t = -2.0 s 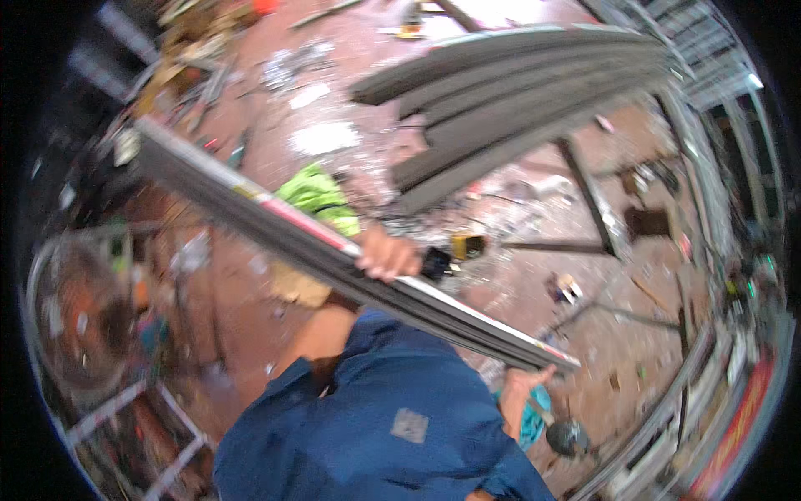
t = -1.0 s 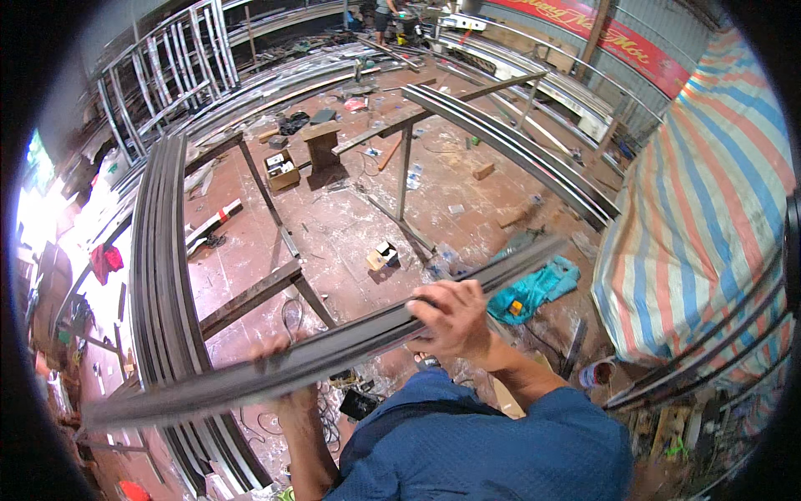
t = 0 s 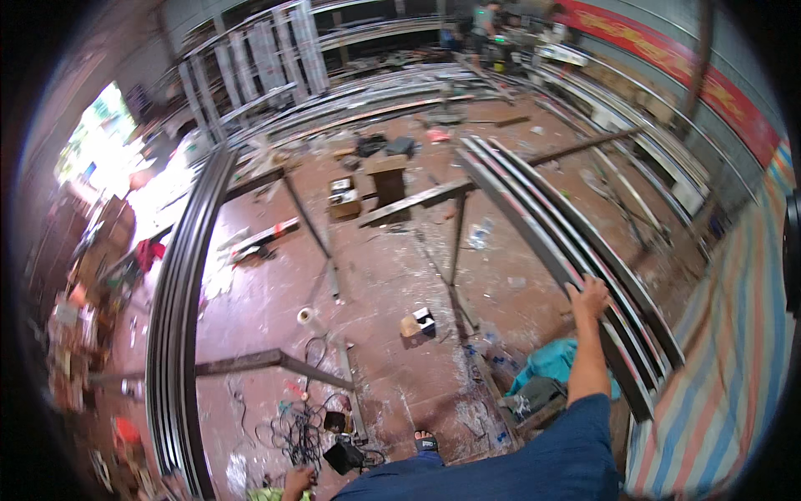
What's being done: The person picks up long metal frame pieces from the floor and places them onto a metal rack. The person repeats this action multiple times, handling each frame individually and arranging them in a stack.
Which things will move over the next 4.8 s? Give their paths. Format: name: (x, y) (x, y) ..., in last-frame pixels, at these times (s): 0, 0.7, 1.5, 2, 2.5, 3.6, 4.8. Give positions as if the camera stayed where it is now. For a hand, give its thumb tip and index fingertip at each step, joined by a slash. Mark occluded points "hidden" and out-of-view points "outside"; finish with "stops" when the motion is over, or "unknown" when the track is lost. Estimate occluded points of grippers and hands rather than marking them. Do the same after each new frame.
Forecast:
short dark metal profile with labelled film: (561, 266) (217, 455) stops
long dark metal profile: (190, 319) (190, 319) (185, 365) (206, 342) (224, 344) stops
long dark metal profile: (183, 319) (183, 319) (182, 362) (204, 343) (220, 346) (227, 344) (221, 343)
long dark metal profile: (176, 317) (176, 317) (176, 317) (176, 317) (190, 340) (203, 335) (201, 335)
long dark metal profile: (170, 316) (170, 316) (170, 316) (170, 316) (185, 340) (198, 338) (195, 337)
left hand: (313, 465)/(315, 473) (330, 472)/(322, 470) (197, 468)/(194, 478) (233, 479)/(227, 474) (199, 433)/(174, 419) (206, 429)/(182, 414) (206, 429)/(183, 414)
right hand: (567, 288)/(588, 277) (551, 278)/(565, 254) (266, 438)/(273, 433) (225, 433)/(246, 420) stops

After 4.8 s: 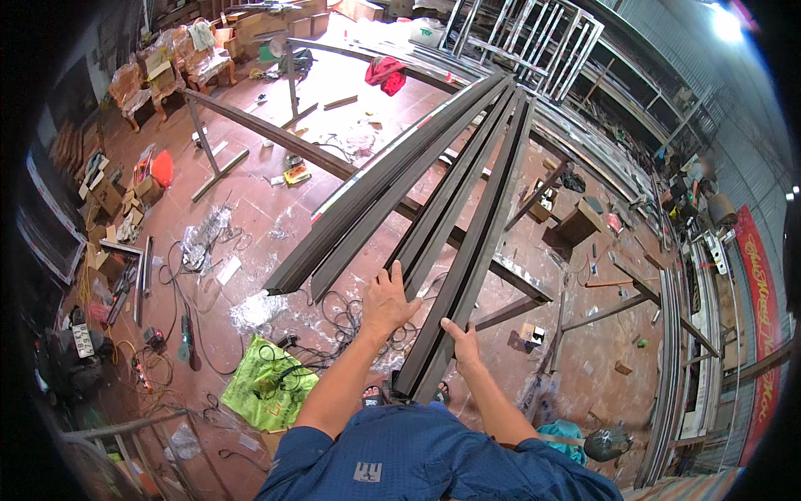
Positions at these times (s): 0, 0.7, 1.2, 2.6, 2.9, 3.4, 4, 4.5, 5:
long dark metal profile: (453, 207) (455, 208) (462, 201) (461, 206) (461, 207) (467, 215) (462, 223) (444, 238) (458, 218)
long dark metal profile: (438, 200) (440, 201) (449, 194) (446, 197) (447, 198) (454, 199) (448, 211) (429, 227) (443, 209)
left hand: (418, 301)/(393, 263) (418, 301)/(394, 262) (421, 301)/(398, 260) (410, 306)/(391, 261) (404, 305)/(394, 259) (416, 299)/(403, 261) (417, 299)/(411, 264) (390, 275)/(380, 250) (364, 309)/(376, 306)
right hand: (445, 321)/(456, 316) (444, 322)/(457, 315) (442, 322)/(459, 318) (440, 321)/(453, 316) (438, 319)/(455, 317) (417, 325)/(428, 319) (420, 324)/(444, 314) (445, 303)/(462, 303) (411, 328)/(452, 299)

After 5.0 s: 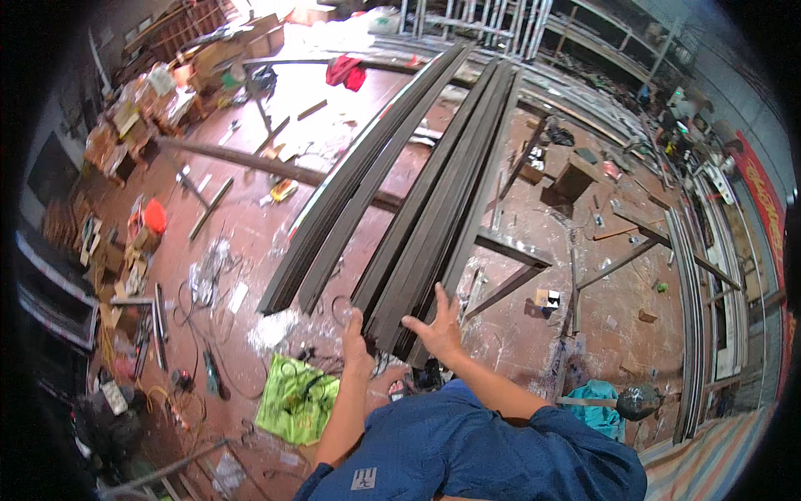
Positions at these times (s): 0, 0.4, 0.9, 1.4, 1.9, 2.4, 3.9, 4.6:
long dark metal profile: (476, 213) (482, 214) (482, 211) (482, 214) (480, 217) (476, 215) (470, 232) (478, 215)
long dark metal profile: (448, 208) (458, 206) (458, 203) (455, 206) (451, 209) (447, 208) (436, 234) (445, 207)
long dark metal profile: (432, 200) (442, 194) (442, 192) (440, 198) (438, 202) (433, 202) (424, 230) (434, 202)
left hand: (356, 311)/(370, 305) (363, 311)/(366, 306) (365, 313)/(364, 310) (361, 311)/(369, 309) (364, 311)/(368, 307) (364, 312)/(368, 307) (374, 342)/(379, 334) (380, 337)/(382, 342)

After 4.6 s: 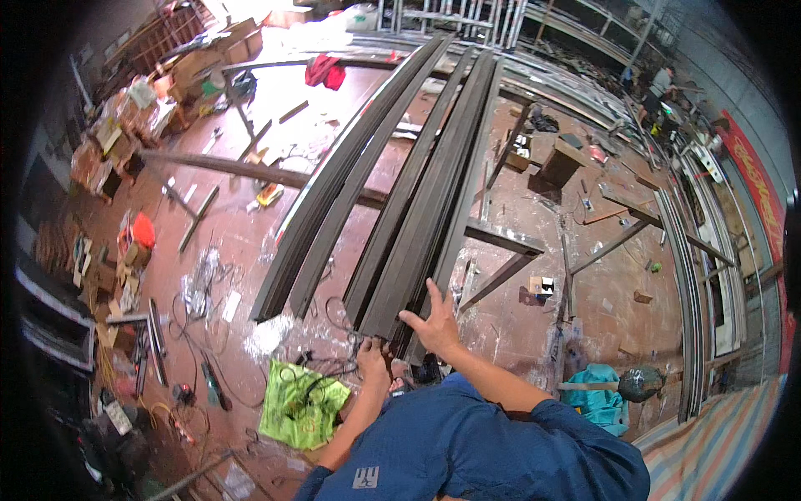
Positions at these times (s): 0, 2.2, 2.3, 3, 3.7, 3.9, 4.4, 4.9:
left hand: (376, 336)/(379, 341) (371, 330)/(380, 341) (372, 322)/(381, 336) (373, 318)/(378, 330) (374, 318)/(379, 327) (373, 319)/(380, 327) (284, 308)/(300, 305) (315, 309)/(322, 310)
right hand: (403, 315)/(434, 281) (403, 321)/(433, 286) (404, 316)/(434, 281) (409, 313)/(435, 279) (414, 312)/(439, 278) stops

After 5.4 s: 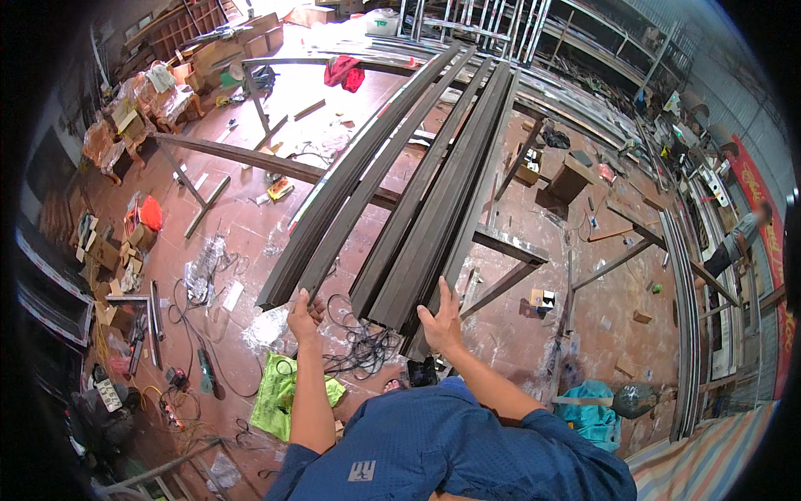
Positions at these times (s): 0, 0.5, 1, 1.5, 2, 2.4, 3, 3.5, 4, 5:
long dark metal profile: (474, 213) (496, 214) (503, 211) (485, 210) (465, 210) (461, 210) (466, 205) (471, 196) (484, 193) (511, 197)
long dark metal profile: (442, 207) (459, 197) (462, 194) (441, 208) (441, 208) (441, 208) (441, 208) (446, 191) (448, 194) (482, 196)
long dark metal profile: (431, 202) (431, 202) (431, 202) (431, 202) (431, 202) (431, 202) (431, 202) (432, 188) (433, 192) (464, 192)
long dark metal profile: (412, 197) (412, 197) (412, 197) (412, 197) (412, 197) (412, 197) (412, 197) (421, 183) (421, 187) (450, 188)
long dark metal profile: (368, 185) (420, 171) (418, 166) (389, 191) (389, 191) (389, 191) (389, 191) (397, 171) (410, 180) (434, 177)
long dark metal profile: (342, 179) (342, 179) (342, 179) (342, 179) (342, 179) (342, 179) (342, 179) (342, 179) (342, 179) (345, 139)
dark metal profile with labelled film: (339, 162) (339, 162) (339, 162) (339, 162) (339, 162) (339, 162) (339, 162) (339, 162) (339, 162) (345, 130)
left hand: (302, 290)/(311, 295) (323, 299)/(332, 302) (310, 319)/(318, 321) (348, 424)/(344, 424) (312, 412)/(315, 417) (256, 384)/(261, 391) (335, 288)/(324, 260) (378, 278)/(360, 240) (392, 285)/(379, 249) (279, 233)/(256, 207)
right hand: (422, 309)/(447, 279) (415, 307)/(441, 277) (409, 308)/(432, 276) (406, 312)/(428, 282) (433, 301)/(452, 275) (436, 296)/(461, 277) (430, 298)/(459, 290) (430, 298)/(450, 296) (445, 298)/(457, 298) (493, 302)/(499, 300)

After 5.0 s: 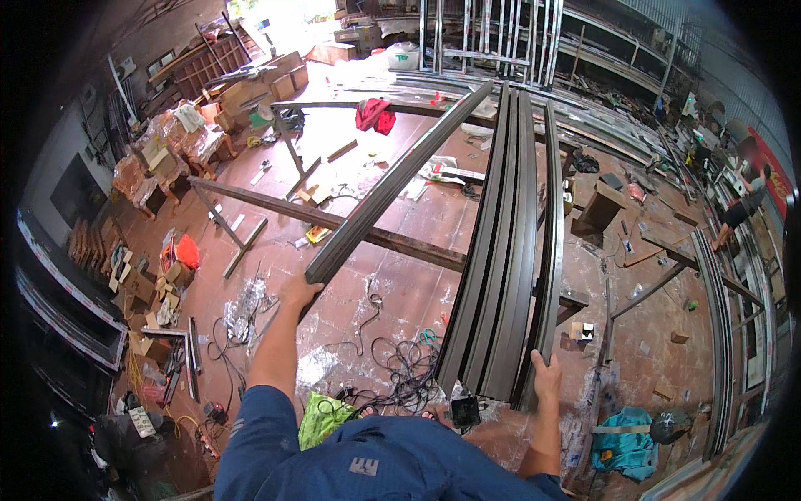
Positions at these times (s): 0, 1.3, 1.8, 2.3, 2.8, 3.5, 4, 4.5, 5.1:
long dark metal profile: (552, 250) (527, 241) stops
long dark metal profile: (523, 248) (509, 231) (493, 237) stops
long dark metal profile: (506, 245) (490, 227) (475, 235) stops
long dark metal profile: (492, 242) (472, 224) (451, 232) stops
long dark metal profile: (386, 195) (402, 231) (402, 231) (402, 231) (402, 231) (424, 223) (346, 190) (290, 194) (290, 194)
dark metal profile with labelled film: (383, 182) (385, 177) (367, 218) (356, 280) (372, 256) (660, 212) (729, 278) (738, 130) (260, 249)
left hand: (325, 289)/(300, 263) (336, 268)/(323, 251) (317, 327)/(309, 305) (300, 452)/(277, 431) (257, 405)/(228, 387) (417, 364)/(407, 330) (313, 290)/(312, 287) (206, 270)/(187, 243) (141, 340)/(117, 310)
right hand: (536, 352)/(541, 348) (436, 352)/(470, 328) (401, 320)/(407, 324) (348, 286)/(363, 288) (392, 202)/(385, 202) (700, 419)/(713, 391) (707, 468)/(720, 436) unknown

